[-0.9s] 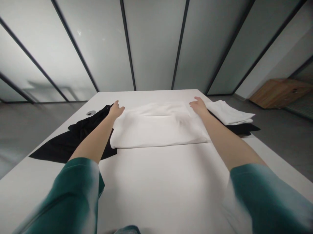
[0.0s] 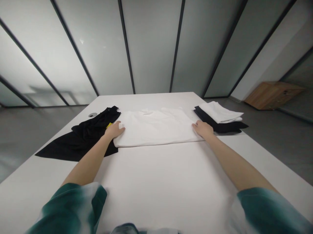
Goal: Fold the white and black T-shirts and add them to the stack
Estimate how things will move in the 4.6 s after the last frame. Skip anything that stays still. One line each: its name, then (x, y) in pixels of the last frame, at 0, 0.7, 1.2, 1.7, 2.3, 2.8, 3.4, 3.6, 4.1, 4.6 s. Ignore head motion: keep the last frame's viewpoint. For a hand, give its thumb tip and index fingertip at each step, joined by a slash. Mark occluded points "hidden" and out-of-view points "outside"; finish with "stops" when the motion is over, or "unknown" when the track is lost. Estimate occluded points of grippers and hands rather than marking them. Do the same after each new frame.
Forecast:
white T-shirt: (158, 128) (162, 140) (161, 140) (161, 140) (161, 138) (161, 138) (161, 137) (162, 137) (156, 130) (157, 131)
left hand: (124, 128)/(120, 123) (123, 129)/(120, 124) (131, 120)/(128, 117) (127, 117)/(125, 116) (127, 112)/(127, 113) (130, 114)/(128, 112) (153, 129)/(151, 122) (152, 128)/(150, 121) (148, 125)/(141, 120) (147, 128)/(143, 122)
right hand: (193, 125)/(196, 127) (201, 133)/(202, 134) (188, 120)/(192, 119) (193, 116)/(194, 115) (199, 113)/(197, 114) (197, 114)/(196, 112) (166, 143)/(168, 134) (162, 150)/(165, 138) (169, 129)/(170, 120) (183, 123)/(186, 120)

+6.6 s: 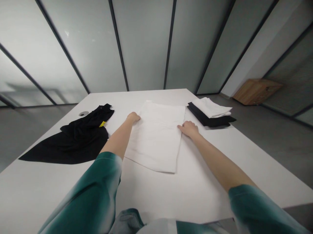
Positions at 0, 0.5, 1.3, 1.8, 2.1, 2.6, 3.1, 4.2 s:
white T-shirt: (156, 135) (156, 133) (157, 114) (158, 116) (157, 121) stops
right hand: (178, 126)/(183, 126) (178, 120)/(177, 117) (188, 94)/(189, 92) (187, 113)/(187, 113) (183, 126)/(183, 128) (182, 126)/(181, 126) (182, 126)/(181, 126) (165, 137)/(171, 134)

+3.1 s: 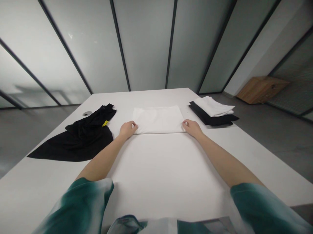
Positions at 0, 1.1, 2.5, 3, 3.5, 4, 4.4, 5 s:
left hand: (136, 126)/(135, 127) (131, 124)/(131, 122) (149, 137)/(148, 129) (152, 138)/(153, 138) (150, 140)/(151, 136) (141, 131)/(142, 128) (141, 134)/(146, 126) (143, 127)/(143, 128)
right hand: (184, 125)/(182, 125) (166, 136)/(172, 133) (168, 135)/(167, 133) (167, 141)/(165, 136) (173, 129)/(171, 126) (175, 132)/(174, 129) (177, 132)/(172, 126) (175, 126)/(173, 126)

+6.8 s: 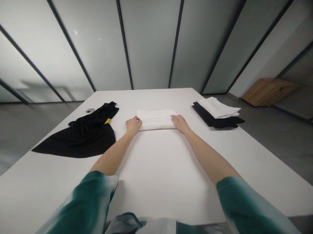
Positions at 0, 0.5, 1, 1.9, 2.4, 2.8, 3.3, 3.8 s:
left hand: (139, 120)/(139, 121) (148, 124)/(147, 119) (148, 124)/(147, 120) (148, 124)/(147, 120) (153, 129)/(153, 120) (154, 129)/(154, 124) (149, 124)/(148, 121) (153, 120)/(151, 114)
right hand: (172, 119)/(170, 117) (171, 119)/(171, 116) (171, 120)/(171, 117) (172, 120)/(171, 117) (164, 123)/(164, 115) (158, 130)/(156, 123) (163, 123)/(163, 122) (164, 119)/(163, 116)

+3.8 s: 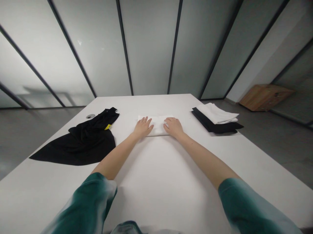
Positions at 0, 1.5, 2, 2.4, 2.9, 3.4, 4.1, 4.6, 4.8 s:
left hand: (153, 126)/(151, 119) (144, 127)/(143, 124) (144, 127)/(143, 124) (138, 122)/(134, 118) (140, 123)/(137, 121) (140, 124)/(137, 121) (140, 124)/(139, 123) stops
right hand: (164, 124)/(164, 121) (170, 127)/(171, 123) (173, 124)/(177, 124) (172, 125)/(176, 126) (170, 125)/(171, 124) (173, 120)/(168, 123) (169, 123)/(168, 121) (172, 122)/(169, 123) (168, 124)/(168, 121)

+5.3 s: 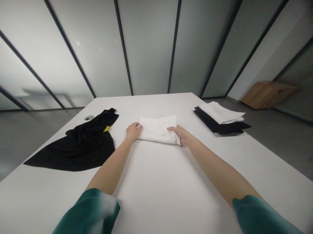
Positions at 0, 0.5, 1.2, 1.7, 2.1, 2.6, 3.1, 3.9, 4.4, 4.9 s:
white T-shirt: (158, 130) (160, 128) (230, 83) (223, 113) (222, 114) (225, 115) stops
black T-shirt with yellow tag: (81, 144) (81, 144) (81, 144) (81, 144) (81, 144) (81, 144) (81, 144) (81, 144) (81, 139) (122, 137)
left hand: (140, 126)/(139, 125) (138, 124)/(139, 124) (138, 124)/(139, 125) (139, 124)/(139, 125) (139, 124)/(139, 125) (143, 128)/(142, 125) (144, 131)/(145, 128) (145, 130)/(142, 126) (106, 129)/(98, 123) (138, 120)/(137, 121)
right hand: (166, 130)/(165, 126) (169, 126)/(167, 123) (237, 76)/(239, 67) (229, 118)/(234, 115) (239, 114)/(244, 109) (180, 125)/(177, 121) (176, 131)/(173, 128) stops

